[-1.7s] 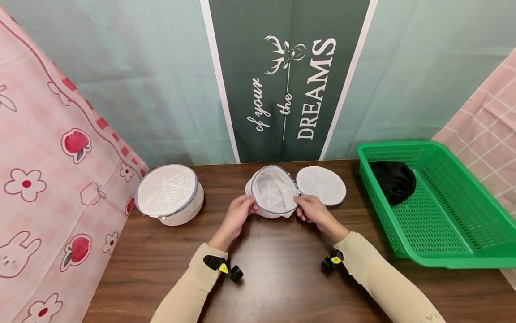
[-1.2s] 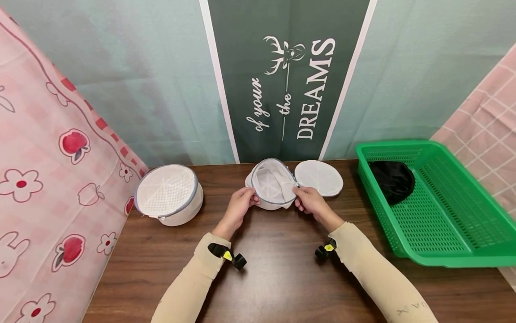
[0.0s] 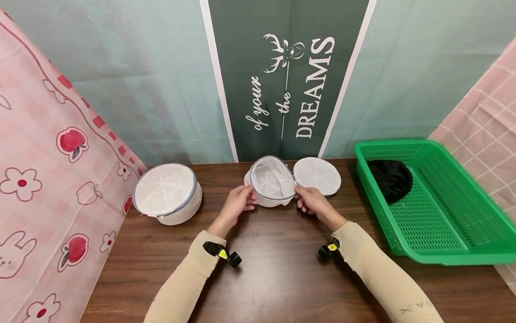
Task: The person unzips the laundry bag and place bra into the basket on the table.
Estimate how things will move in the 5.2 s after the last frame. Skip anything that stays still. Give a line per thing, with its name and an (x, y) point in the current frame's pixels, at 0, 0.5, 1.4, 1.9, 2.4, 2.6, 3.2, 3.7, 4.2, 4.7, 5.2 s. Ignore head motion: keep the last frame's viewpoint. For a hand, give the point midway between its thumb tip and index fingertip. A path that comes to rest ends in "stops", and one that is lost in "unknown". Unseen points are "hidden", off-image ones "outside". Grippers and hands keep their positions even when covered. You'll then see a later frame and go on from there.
round white mesh laundry bag with gray zipper: (167, 193) (167, 193) (167, 193) (167, 193) (168, 193) (168, 193) (168, 194) (181, 201) (196, 208) (214, 213) (227, 217)
left hand: (258, 191) (251, 199) (153, 204) (136, 208) (143, 210) (145, 210) (147, 211) (159, 217) (173, 221) (191, 223) (204, 227)

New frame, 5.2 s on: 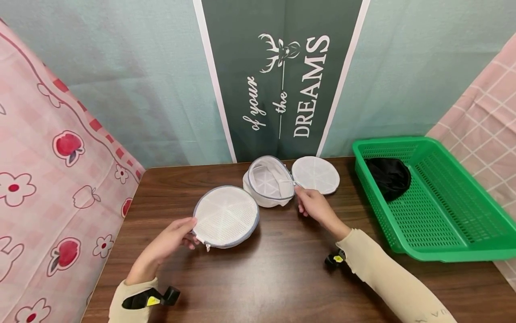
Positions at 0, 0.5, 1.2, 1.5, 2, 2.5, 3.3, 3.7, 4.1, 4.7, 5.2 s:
round white mesh laundry bag with gray zipper: (226, 217) (242, 221) (258, 226) (266, 228) (276, 228) stops
left hand: (203, 228) (220, 236) (238, 251) (249, 257) (261, 258) (264, 259) (265, 256) (265, 258) (267, 260) stops
right hand: (303, 199) (282, 225) (294, 226) (302, 225) (311, 220) (313, 220) (311, 264) (299, 280) (300, 273) (303, 271) (304, 270)

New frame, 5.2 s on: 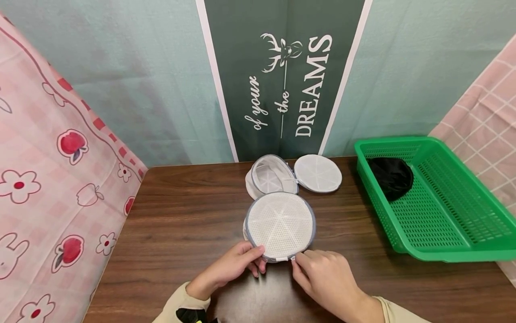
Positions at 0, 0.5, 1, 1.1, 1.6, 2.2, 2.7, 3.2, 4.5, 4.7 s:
left hand: (270, 260) (272, 262) (281, 264) (282, 264) (281, 264) (281, 264) (280, 265) (279, 266) stops
right hand: (306, 269) (308, 270) (304, 269) (303, 270) (301, 270) (305, 271) (310, 270) (315, 267) (333, 249) (334, 245)

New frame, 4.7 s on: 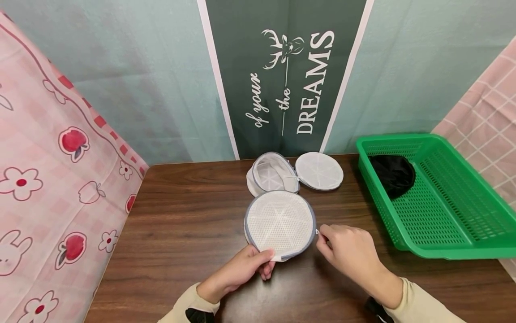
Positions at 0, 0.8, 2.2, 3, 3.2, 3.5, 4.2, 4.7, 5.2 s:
left hand: (277, 266) (278, 268) (263, 248) (257, 239) (259, 242) (266, 252) (283, 262) (287, 261) (285, 258)
right hand: (335, 243) (339, 229) (341, 252) (329, 260) (327, 260) (327, 261) (318, 266) (310, 268) (307, 268)

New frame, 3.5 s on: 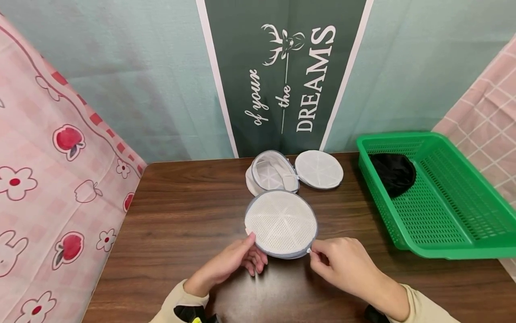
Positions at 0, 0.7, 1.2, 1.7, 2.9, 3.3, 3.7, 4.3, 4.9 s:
left hand: (266, 252) (282, 262) (286, 261) (284, 258) (282, 260) (280, 260) (279, 260) (279, 262) (278, 265)
right hand: (326, 262) (318, 267) (309, 268) (307, 269) (324, 260) (331, 252) (336, 245) (339, 232) (334, 221)

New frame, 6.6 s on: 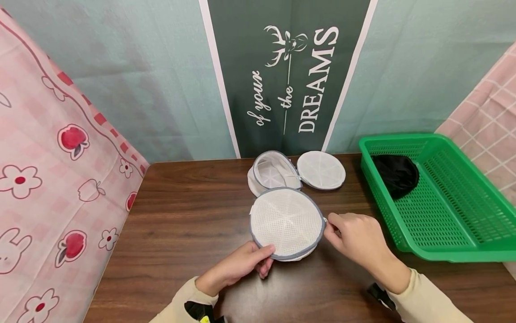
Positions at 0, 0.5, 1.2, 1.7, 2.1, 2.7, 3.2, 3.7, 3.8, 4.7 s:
left hand: (276, 261) (269, 251) (262, 241) (263, 244) (268, 257) (270, 252) (281, 260) stops
right hand: (345, 232) (342, 243) (335, 259) (331, 258) (332, 258) (323, 264) (315, 267) (309, 271) (308, 271) (310, 268)

